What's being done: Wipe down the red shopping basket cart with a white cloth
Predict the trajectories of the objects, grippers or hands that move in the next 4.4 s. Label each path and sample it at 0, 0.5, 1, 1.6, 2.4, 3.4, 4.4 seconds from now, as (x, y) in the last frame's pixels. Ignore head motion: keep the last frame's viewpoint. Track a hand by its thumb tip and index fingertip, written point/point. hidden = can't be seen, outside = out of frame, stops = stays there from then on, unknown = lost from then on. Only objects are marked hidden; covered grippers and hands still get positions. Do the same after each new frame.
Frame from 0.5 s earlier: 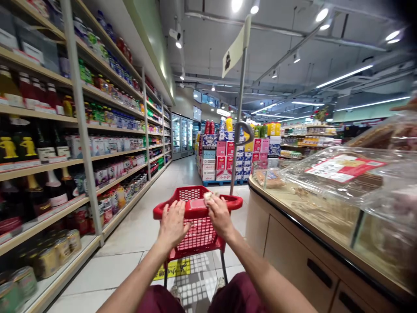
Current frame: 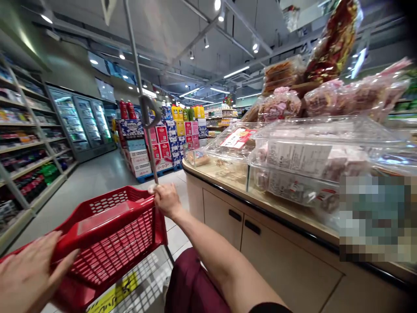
red shopping basket cart: (101, 255) (104, 248) (64, 282) (71, 290) (91, 279) (98, 273) (103, 268)
white cloth: (153, 190) (145, 192) (110, 218) (137, 214) (141, 219) (141, 224) (156, 205)
right hand: (148, 200)/(143, 196) (144, 201)/(136, 198) (129, 220)/(117, 220) (141, 226)/(130, 224) (134, 234)/(132, 234) (149, 222)/(143, 225) (143, 214)/(145, 215)

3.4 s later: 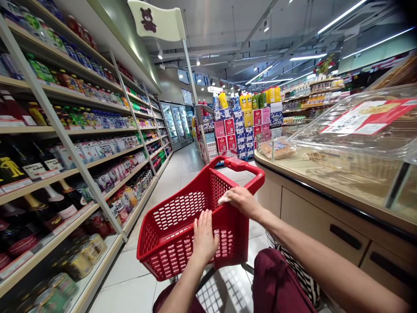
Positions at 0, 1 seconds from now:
white cloth: (224, 198) (238, 186)
right hand: (231, 199)/(226, 200) (227, 190)/(228, 192)

